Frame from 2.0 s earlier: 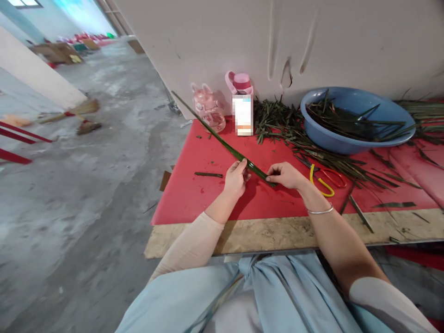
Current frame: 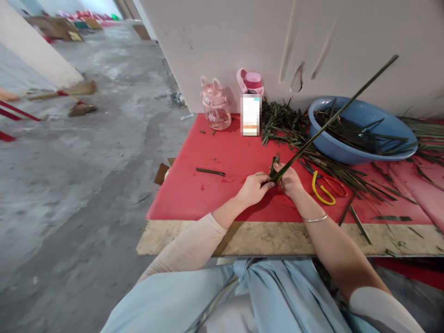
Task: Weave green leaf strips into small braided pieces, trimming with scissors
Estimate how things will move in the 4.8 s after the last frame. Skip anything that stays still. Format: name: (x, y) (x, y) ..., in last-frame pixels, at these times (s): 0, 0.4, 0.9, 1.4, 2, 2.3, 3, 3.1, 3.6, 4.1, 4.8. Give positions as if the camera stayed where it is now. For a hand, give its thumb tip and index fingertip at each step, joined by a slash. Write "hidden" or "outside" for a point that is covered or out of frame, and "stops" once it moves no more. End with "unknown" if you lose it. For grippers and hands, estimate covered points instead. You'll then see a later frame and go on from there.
long green leaf strip: (305, 146) (284, 148) (273, 153) (270, 154) (261, 158) (256, 157) (240, 154) (238, 154) (234, 155) (237, 156) (238, 157)
left hand: (274, 184)/(275, 187) (273, 179)/(270, 180) (269, 175)/(264, 179) (270, 176)/(271, 174) (266, 170)/(266, 166) (261, 167)/(259, 166) (255, 161)/(251, 164) (254, 161)/(250, 162) (247, 157)/(243, 160) (251, 159)/(249, 160) (251, 159)/(248, 163)
right hand: (275, 163)/(274, 169) (272, 167)/(275, 172) (271, 167)/(266, 170) (269, 171)/(266, 172) (263, 179)/(267, 183) (263, 177)/(261, 180) (265, 175)/(263, 175) (266, 174)/(263, 173) (268, 171)/(264, 172) (264, 176)/(263, 178) (263, 177)/(262, 181)

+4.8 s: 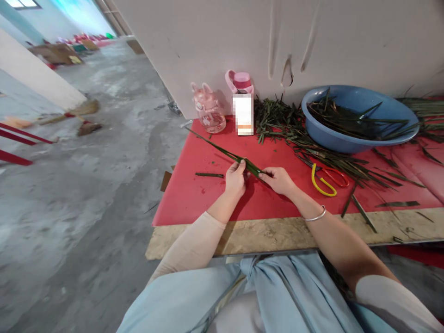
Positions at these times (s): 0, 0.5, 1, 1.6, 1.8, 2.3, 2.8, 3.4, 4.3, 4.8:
long green leaf strip: (233, 157) (233, 157) (234, 157) (235, 160) (234, 160) (233, 157) (232, 156) (235, 156) (284, 199) (278, 191)
left hand: (246, 158)/(244, 163) (246, 158)/(244, 164) (240, 157)/(239, 164) (237, 156)/(240, 161) (237, 157)/(240, 162) (242, 157)/(243, 162) (240, 155)/(240, 159) (243, 156)/(243, 161) (270, 184)/(276, 177) (256, 161)/(258, 166)
right hand: (260, 175)/(260, 179) (261, 174)/(263, 180) (260, 175)/(264, 180) (266, 171)/(261, 171) (265, 173)/(260, 171) (267, 171)/(263, 169) (266, 169)/(266, 170) (269, 164)/(269, 163) (269, 168)/(271, 165) (266, 178)/(264, 172)

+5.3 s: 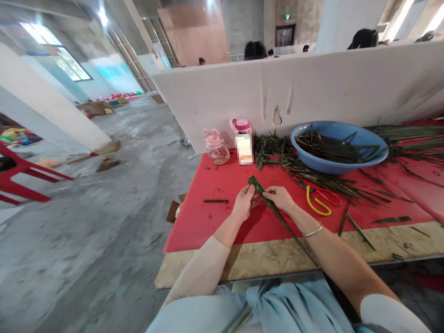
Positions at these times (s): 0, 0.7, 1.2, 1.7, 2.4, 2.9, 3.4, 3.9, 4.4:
long green leaf strip: (272, 206) (254, 191) (243, 187) (235, 188) (232, 196) (227, 196) (212, 201) (209, 198) (218, 186)
left hand: (256, 186)/(256, 187) (241, 182)/(240, 187) (256, 188)/(257, 188) (261, 192)/(261, 192) (258, 191)/(258, 193) (256, 189)/(255, 191) (254, 187)/(254, 191) (261, 190)/(260, 190) (253, 188)/(255, 187)
right hand: (262, 194)/(264, 197) (264, 198)/(265, 200) (264, 198)/(263, 199) (268, 192)/(264, 192) (264, 188)/(267, 195) (266, 186)/(267, 188) (267, 186)/(269, 191) (267, 187)/(268, 197) (268, 187)/(268, 193)

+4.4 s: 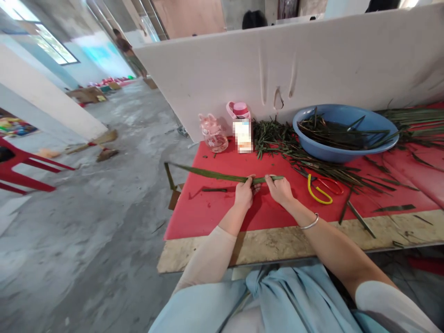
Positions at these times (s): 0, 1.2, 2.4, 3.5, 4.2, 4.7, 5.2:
long green leaf strip: (215, 175) (244, 176) (263, 179) (211, 171) (248, 166) (266, 163) (216, 178)
left hand: (251, 176)/(254, 175) (245, 174)/(244, 175) (222, 167)/(223, 169) (181, 172)/(181, 175) (247, 164)/(248, 164) (257, 173)/(256, 166) (233, 165)/(233, 162)
right hand: (267, 176)/(267, 182) (286, 189)/(287, 192) (329, 198)/(330, 198) (282, 153)/(282, 138) (266, 183)/(260, 179) (265, 181)/(263, 182) (265, 177)/(263, 181)

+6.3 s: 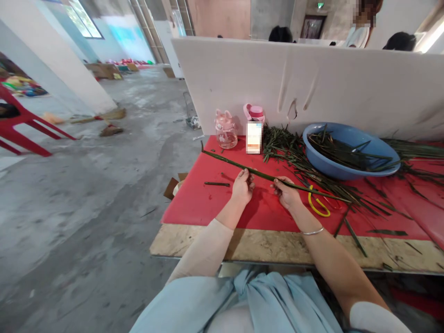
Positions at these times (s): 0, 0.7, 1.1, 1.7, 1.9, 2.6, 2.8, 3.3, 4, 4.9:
long green leaf strip: (264, 176) (272, 186) (276, 181) (280, 177) (281, 178) (267, 171) (261, 166) (267, 165) (258, 170) (263, 176)
left hand: (250, 168)/(249, 171) (265, 177)/(265, 185) (272, 189)/(271, 192) (275, 192)/(274, 191) (277, 194)/(277, 183) (266, 194)/(265, 194) (265, 181)/(263, 182) (269, 183)/(270, 183) (262, 177)/(261, 177) (269, 182)/(265, 180)
right hand: (275, 181)/(278, 179) (285, 175)/(286, 174) (283, 177)/(283, 175) (283, 177)/(285, 175) (280, 181)/(284, 176) (278, 186)/(274, 175) (267, 191)/(270, 182) (269, 187)/(273, 187) (264, 192)/(267, 195) (267, 186)/(266, 192)

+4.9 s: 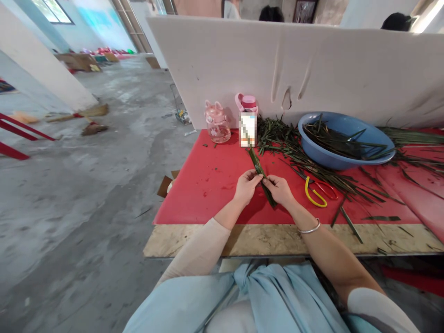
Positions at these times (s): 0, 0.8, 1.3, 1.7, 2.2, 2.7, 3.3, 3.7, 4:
long green leaf strip: (259, 169) (255, 179) (254, 177) (262, 188) (228, 155) (229, 172) (231, 168) (225, 176) (225, 178)
red and yellow handled scissors: (316, 188) (316, 188) (316, 188) (316, 188) (316, 188) (315, 188) (314, 189) (321, 187) (294, 205)
left hand: (264, 176)/(261, 174) (257, 170)/(255, 171) (259, 173)/(256, 175) (268, 182)/(268, 183) (235, 162)/(254, 171) (258, 169)/(258, 174) (251, 166)/(252, 171) stops
right hand: (262, 180)/(262, 186) (256, 187)/(261, 195) (313, 191)/(317, 181) (291, 174)/(285, 158) (266, 170)/(262, 175) (269, 172)/(267, 172) (308, 183)/(310, 179) (316, 189)/(322, 176) (285, 219)/(284, 194)

